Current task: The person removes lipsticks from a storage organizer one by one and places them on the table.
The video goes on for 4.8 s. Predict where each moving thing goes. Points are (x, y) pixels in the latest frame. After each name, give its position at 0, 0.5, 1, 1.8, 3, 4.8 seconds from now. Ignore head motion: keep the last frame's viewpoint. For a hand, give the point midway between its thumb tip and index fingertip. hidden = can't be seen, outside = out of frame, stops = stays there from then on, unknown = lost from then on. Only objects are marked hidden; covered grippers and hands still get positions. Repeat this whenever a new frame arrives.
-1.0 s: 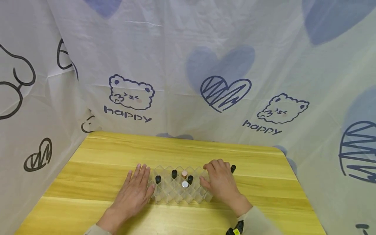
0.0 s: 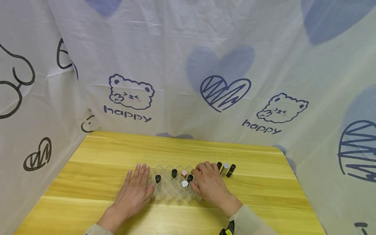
black lipstick: (190, 179) (190, 179) (190, 176) (190, 176) (203, 170) (239, 173)
right hand: (191, 174) (190, 174) (191, 172) (191, 172) (203, 165) (238, 168)

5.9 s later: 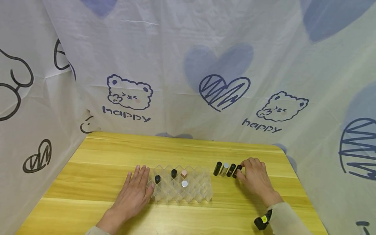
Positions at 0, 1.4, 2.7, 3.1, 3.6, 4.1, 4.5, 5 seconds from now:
right hand: (236, 165) (232, 161) (186, 180) (185, 180) (186, 181) (185, 180) stops

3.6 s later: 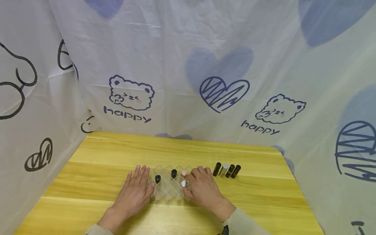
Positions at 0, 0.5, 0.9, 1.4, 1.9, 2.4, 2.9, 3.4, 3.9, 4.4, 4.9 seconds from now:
silver-capped lipstick: (184, 185) (184, 184) (184, 184) (184, 181) (184, 180) (186, 177) (199, 170) (216, 169) (226, 171) (235, 172) (243, 173)
right hand: (186, 181) (185, 180) (184, 179) (185, 178) (185, 176) (187, 173) (199, 167) (215, 167) (224, 168) (233, 169) (241, 170)

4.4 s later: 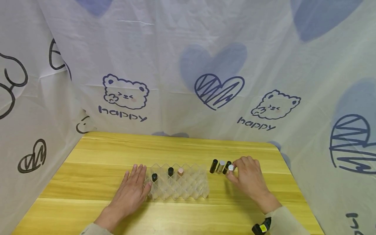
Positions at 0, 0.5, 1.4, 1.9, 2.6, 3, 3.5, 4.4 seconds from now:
silver-capped lipstick: (231, 169) (239, 170) stops
right hand: (229, 167) (237, 167) (239, 166) (239, 165) (239, 164) (238, 164) (232, 158) (196, 162)

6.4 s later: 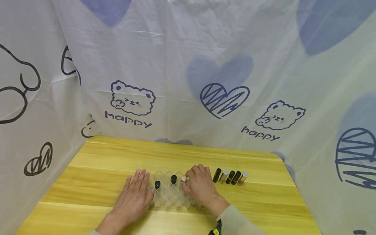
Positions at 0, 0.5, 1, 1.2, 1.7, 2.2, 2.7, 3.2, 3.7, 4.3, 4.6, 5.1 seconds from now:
rose-gold lipstick: (184, 180) (184, 180) (184, 178) (184, 177) (185, 174) (189, 174) (199, 175) (211, 176) (223, 177) (238, 178) (245, 179) (251, 180)
right hand: (184, 177) (185, 177) (185, 175) (186, 174) (187, 171) (190, 171) (199, 172) (211, 173) (222, 175) (236, 176) (242, 178) (249, 177)

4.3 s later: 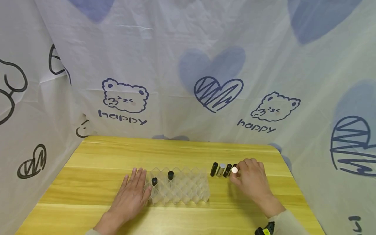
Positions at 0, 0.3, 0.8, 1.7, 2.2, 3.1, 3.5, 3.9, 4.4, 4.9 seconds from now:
rose-gold lipstick: (234, 172) (242, 173) (248, 173) (246, 172) stops
right hand: (233, 170) (239, 171) (245, 170) (245, 168) (245, 168) (245, 167) (241, 161) (221, 159) (194, 163) (176, 167)

